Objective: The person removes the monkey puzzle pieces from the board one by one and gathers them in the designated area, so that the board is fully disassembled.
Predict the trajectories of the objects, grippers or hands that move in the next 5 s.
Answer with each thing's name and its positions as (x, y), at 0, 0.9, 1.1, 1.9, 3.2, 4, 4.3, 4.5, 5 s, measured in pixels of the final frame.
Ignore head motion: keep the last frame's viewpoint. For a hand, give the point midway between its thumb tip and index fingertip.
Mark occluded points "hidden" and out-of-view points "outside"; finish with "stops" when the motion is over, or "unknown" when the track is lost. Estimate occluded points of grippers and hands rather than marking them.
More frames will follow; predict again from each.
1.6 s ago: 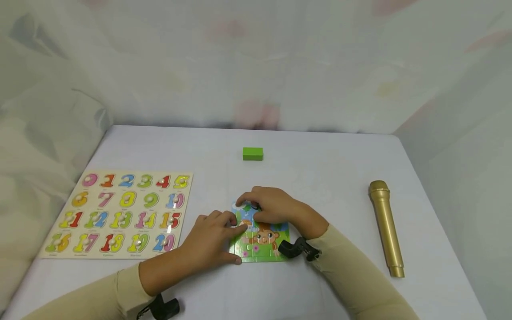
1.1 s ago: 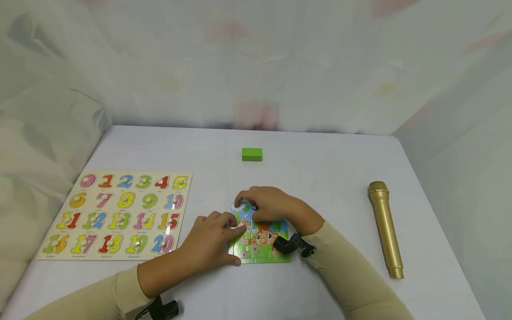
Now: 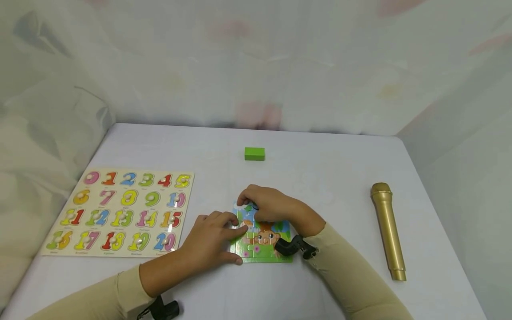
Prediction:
puzzle piece with sky, cloud and green tree: (247, 212) (247, 213) (247, 212) (246, 212) (274, 209) (299, 209) stops
right hand: (241, 211) (239, 211) (239, 212) (236, 212) (262, 202) (295, 202) stops

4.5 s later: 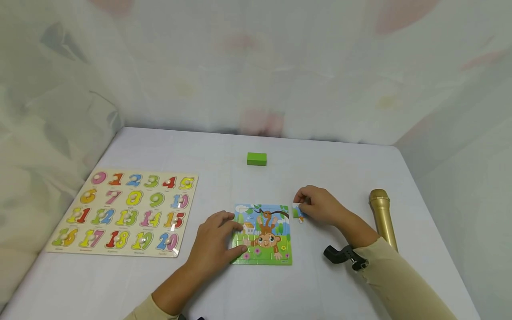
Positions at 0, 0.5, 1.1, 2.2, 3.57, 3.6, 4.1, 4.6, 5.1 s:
puzzle piece with branch and orange monkey body: (262, 215) (262, 215) (262, 215) (261, 214) (263, 214) (263, 215) (263, 214) (263, 213) (273, 207)
right hand: (293, 205) (292, 204) (284, 199) (253, 218) (258, 219) (257, 219) (251, 215) (251, 211) (265, 205)

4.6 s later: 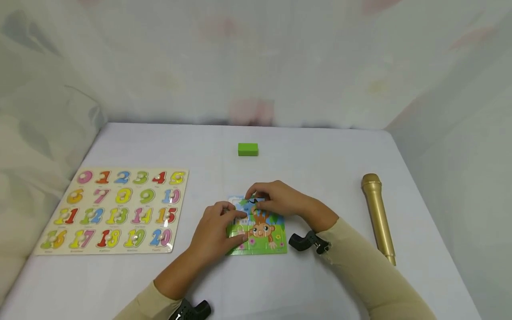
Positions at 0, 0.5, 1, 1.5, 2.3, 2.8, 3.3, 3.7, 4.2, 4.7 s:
puzzle piece with branch and orange monkey body: (256, 204) (267, 199) (298, 195) (311, 195) stops
left hand: (240, 228) (240, 228) (243, 235) (241, 233) (236, 231) (246, 226) (255, 226) stops
right hand: (245, 203) (258, 197) (288, 194) (304, 193) (307, 193) (297, 189) (275, 193) (262, 200) (258, 208) (259, 209)

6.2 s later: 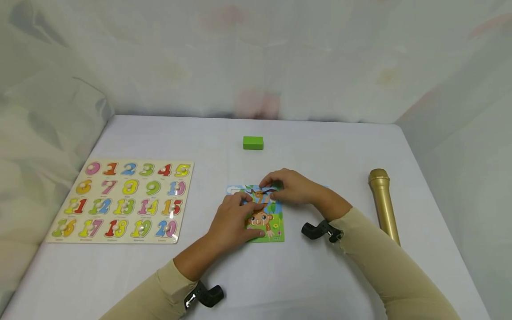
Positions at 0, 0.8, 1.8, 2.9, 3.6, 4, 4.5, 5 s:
puzzle piece with branch tip and blue sky: (270, 193) (280, 190) (331, 192) (346, 194) stops
left hand: (259, 221) (258, 221) (258, 220) (258, 221) (257, 221) (252, 222) (234, 223) (230, 227)
right hand: (260, 192) (269, 187) (324, 185) (336, 189) (334, 189) (320, 188) (291, 191) (262, 199)

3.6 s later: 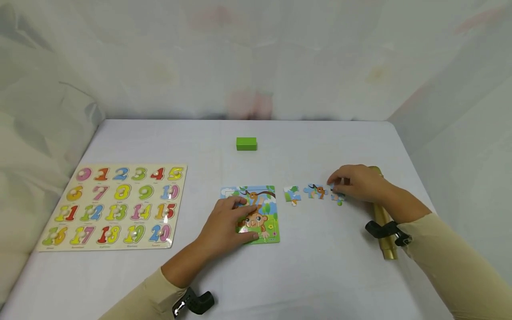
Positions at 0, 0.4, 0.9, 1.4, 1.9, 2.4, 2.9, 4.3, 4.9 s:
left hand: (251, 223) (246, 223) (229, 225) (224, 230) (223, 236) stops
right hand: (328, 188) (313, 187) (285, 191) (256, 200) (232, 208) (230, 210) (232, 210) (223, 207) (229, 205)

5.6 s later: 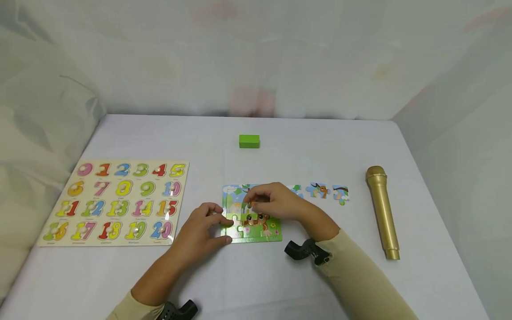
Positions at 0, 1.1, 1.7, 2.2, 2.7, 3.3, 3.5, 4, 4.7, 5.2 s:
puzzle piece with green grass and mushroom stem: (250, 214) (291, 214) (296, 216) (297, 219) stops
left hand: (225, 234) (225, 234) (225, 235) (225, 234) (228, 232) (230, 234) (233, 233) (239, 233) stops
right hand: (243, 206) (288, 210) (293, 212) (295, 212) (287, 203) (265, 196) (257, 198) (242, 205) (246, 212) (247, 212)

